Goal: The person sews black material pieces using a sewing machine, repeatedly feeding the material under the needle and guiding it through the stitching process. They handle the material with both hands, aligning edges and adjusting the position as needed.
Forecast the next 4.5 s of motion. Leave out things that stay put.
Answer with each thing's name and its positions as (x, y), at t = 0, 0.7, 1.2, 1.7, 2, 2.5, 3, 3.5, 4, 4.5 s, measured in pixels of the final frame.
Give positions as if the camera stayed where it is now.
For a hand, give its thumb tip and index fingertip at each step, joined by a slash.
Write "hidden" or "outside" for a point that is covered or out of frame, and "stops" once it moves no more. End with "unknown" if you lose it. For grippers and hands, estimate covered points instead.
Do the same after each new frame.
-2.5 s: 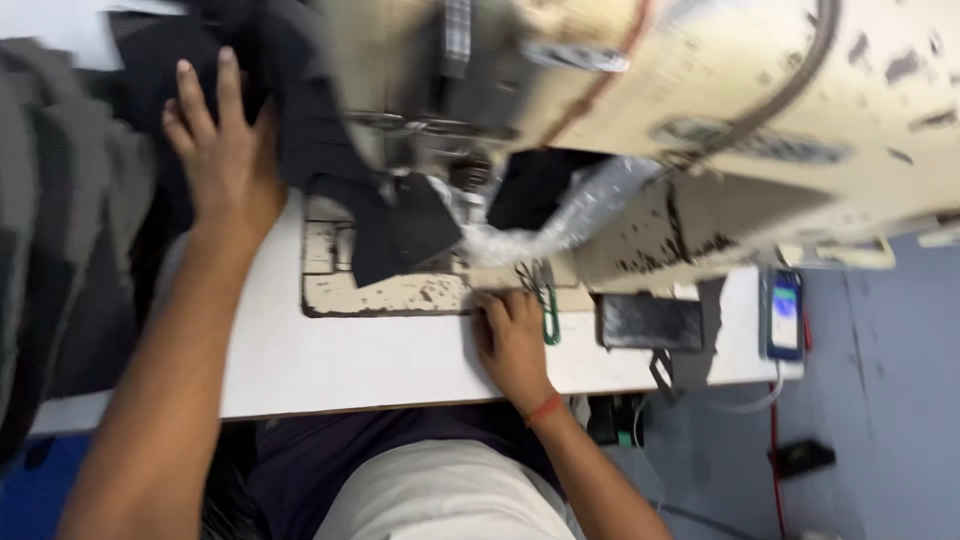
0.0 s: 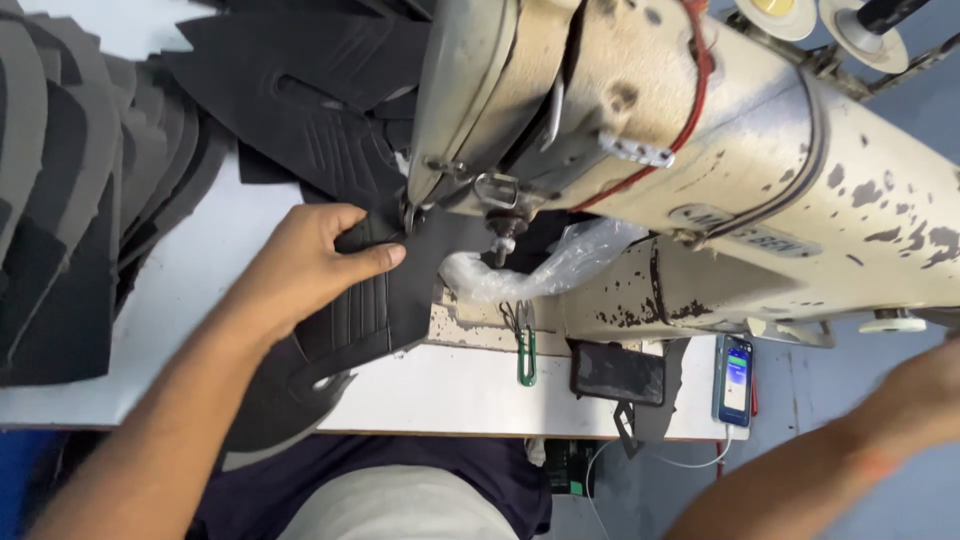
black shoe upper with grey edge: (338, 322) (347, 310) (388, 271) (380, 324) (314, 283) (287, 204) (353, 134) (341, 119) (334, 155) (310, 95)
left hand: (399, 251)/(386, 257) (398, 229)/(389, 240) (406, 220)/(403, 211) (402, 208)/(397, 156) (436, 314)/(428, 312) (400, 243)/(400, 255) (402, 210)/(410, 213) (401, 197)/(408, 195) (395, 221)/(399, 228) (303, 117)/(251, 92)
right hand: (945, 349)/(936, 351) (425, 288)/(434, 243) (438, 275)/(440, 234) (432, 268)/(434, 248) (432, 274)/(436, 250) (422, 306)/(433, 262) (464, 300)/(437, 252) (602, 298)/(605, 287) (708, 331)/(765, 348) (420, 418)/(421, 411)

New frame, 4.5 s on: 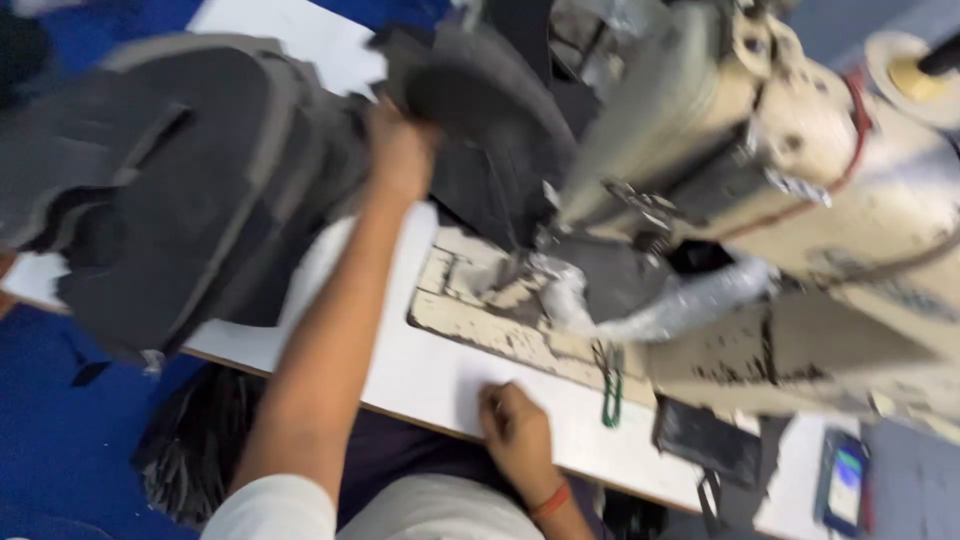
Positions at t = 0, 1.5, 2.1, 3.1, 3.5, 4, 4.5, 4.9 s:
black shoe upper with grey edge: (480, 112) (474, 215) stops
black shoe upper with grey edge: hidden hidden (460, 382) (516, 367) (512, 368) (522, 385) (511, 380) (529, 406)
small black overlay piece: hidden hidden hidden (545, 428) (498, 447) (510, 466) (504, 481) (662, 373)
right hand: (492, 404)/(494, 396) (493, 482)/(513, 451) (508, 456)/(501, 418) (552, 421)/(577, 397) (497, 450)/(532, 391) (523, 447)/(533, 415) (501, 460)/(508, 432) (654, 377)/(668, 366)

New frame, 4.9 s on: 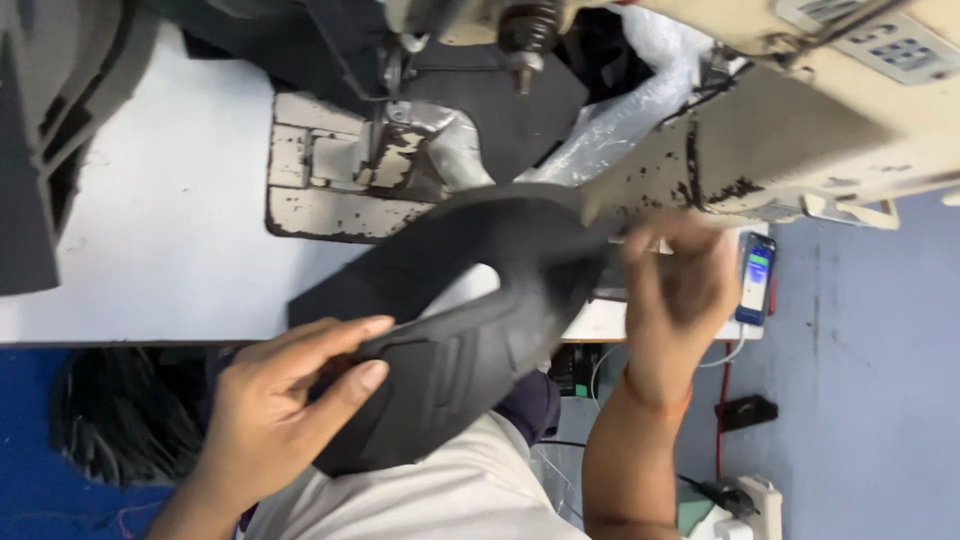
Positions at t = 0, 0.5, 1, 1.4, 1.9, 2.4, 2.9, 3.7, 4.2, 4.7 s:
black shoe upper with grey edge: (458, 315) (425, 312) (429, 310) (430, 316) (424, 317) (417, 323) (430, 328) (442, 335) (392, 195) (386, 174)
left hand: (377, 368)/(378, 321) (394, 371)/(400, 326) (403, 375)/(400, 336) (405, 367)/(406, 339) (403, 384)/(407, 349) (398, 387)/(405, 368) (407, 379)/(413, 362) (438, 371)/(435, 363) (385, 117)/(383, 116) (389, 113)/(385, 107)
right hand: (612, 246)/(630, 230) (444, 364)/(436, 319) (441, 349)/(456, 331) (447, 364)/(448, 340) (440, 381)/(451, 349) (435, 375)/(444, 354) (474, 359)/(456, 339) (456, 373)/(468, 353) (421, 154)/(421, 102) (437, 129)/(430, 84)

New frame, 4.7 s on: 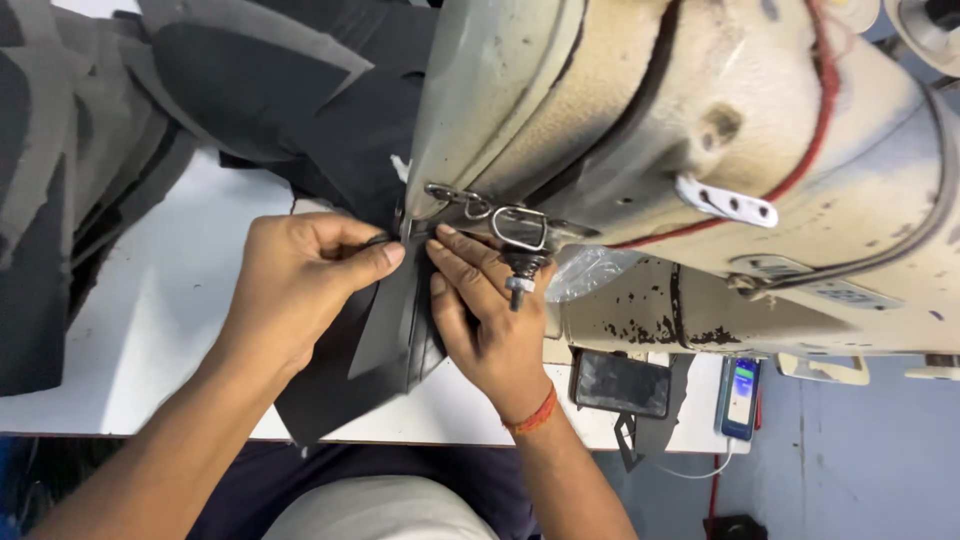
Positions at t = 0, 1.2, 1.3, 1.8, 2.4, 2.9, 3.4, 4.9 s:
black shoe upper with grey edge: (285, 83) (285, 83) (285, 83) (310, 25) hidden hidden hidden hidden
black shoe upper with grey edge: (390, 315) (390, 283) (389, 280) (382, 283) (397, 308) (388, 292) (392, 280) (380, 240)
left hand: (395, 257)/(392, 248) (392, 243)/(389, 236) (391, 241)/(388, 231) (379, 236)/(374, 235) (393, 254)/(388, 251) (387, 251)/(386, 237) (387, 258)/(375, 255) (382, 252)/(357, 224)
right hand: (436, 280)/(432, 247) (625, 290)/(640, 278) (532, 232)/(543, 220) (552, 143)/(556, 146) (401, 322)/(431, 287) (392, 313)/(422, 270) (421, 308)/(428, 255) (435, 280)/(449, 254)

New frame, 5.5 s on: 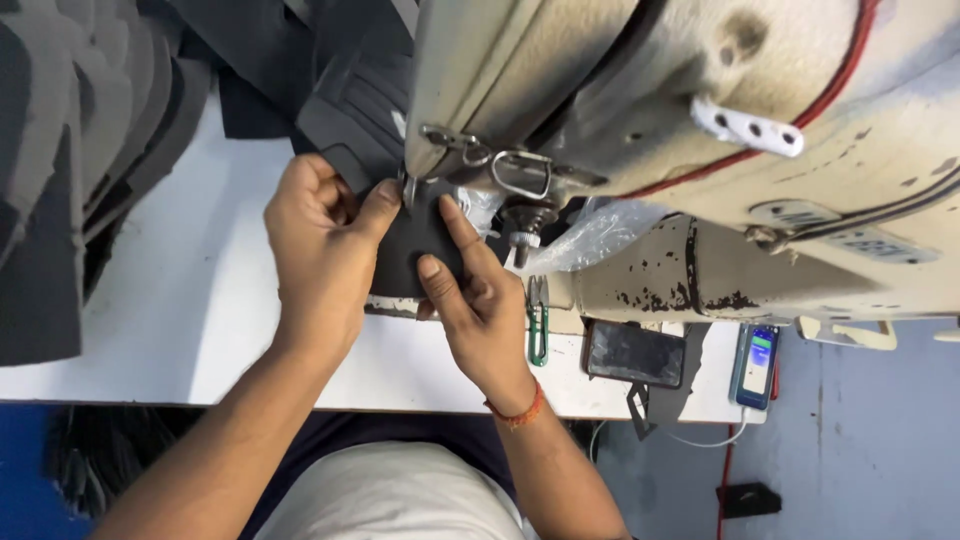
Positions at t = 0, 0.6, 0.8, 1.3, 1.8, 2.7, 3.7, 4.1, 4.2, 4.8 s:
black shoe upper with grey edge: (390, 172) (368, 133) (371, 116) (374, 106) (255, 311) (337, 300) (352, 235) (361, 239) (382, 241) (331, 265)
left hand: (393, 183)/(368, 171) (388, 156)/(362, 139) (387, 154)/(363, 140) (392, 156)/(370, 135) (374, 320)/(394, 351) (352, 212)/(329, 201) (354, 207)/(335, 167) (363, 185)/(342, 140) (352, 189)/(327, 150) (415, 246)/(416, 250)
right hand: (424, 262)/(444, 201) (419, 226)/(434, 175) (424, 225)/(438, 175) (422, 230)/(442, 182) (453, 250)/(464, 214) (414, 258)/(419, 208) (422, 271)/(438, 215) (422, 255)/(456, 242) (422, 251)/(454, 218) (421, 256)/(451, 208)

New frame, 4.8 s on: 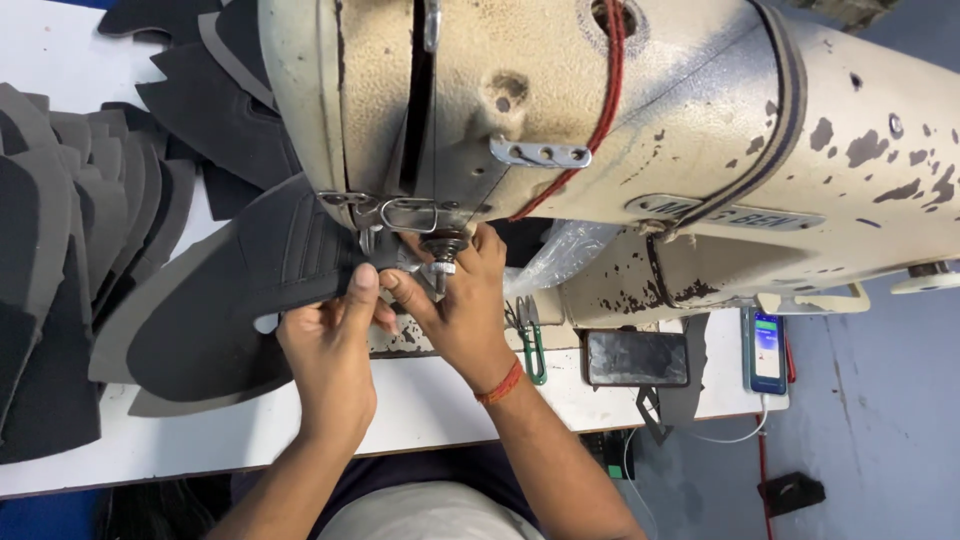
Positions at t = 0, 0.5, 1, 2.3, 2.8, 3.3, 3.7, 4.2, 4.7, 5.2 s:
black shoe upper with grey edge: (255, 293) (230, 195) (215, 179) (178, 164) (210, 195) stops
black shoe upper with grey edge: hidden hidden hidden outside outside outside (382, 372) (331, 420) (379, 430) (419, 409)
small black overlay piece: hidden hidden hidden hidden hidden hidden hidden (484, 292) (501, 420) (440, 473)
left hand: (371, 274)/(377, 279) (339, 242)/(343, 255) (351, 229)/(362, 235) (200, 239)/(179, 209) (171, 249)/(134, 219) outside (391, 517)/(350, 424) (318, 476)/(301, 441) (361, 455)/(351, 439) (407, 466)/(410, 431)
right hand: (382, 284)/(404, 236) (416, 287)/(401, 245) (448, 287)/(392, 251) (435, 409)/(438, 392) (409, 402)/(413, 396) (413, 410)/(416, 403) (396, 459)/(385, 404) (507, 315)/(482, 280) (517, 381)/(512, 348) (428, 463)/(449, 414)

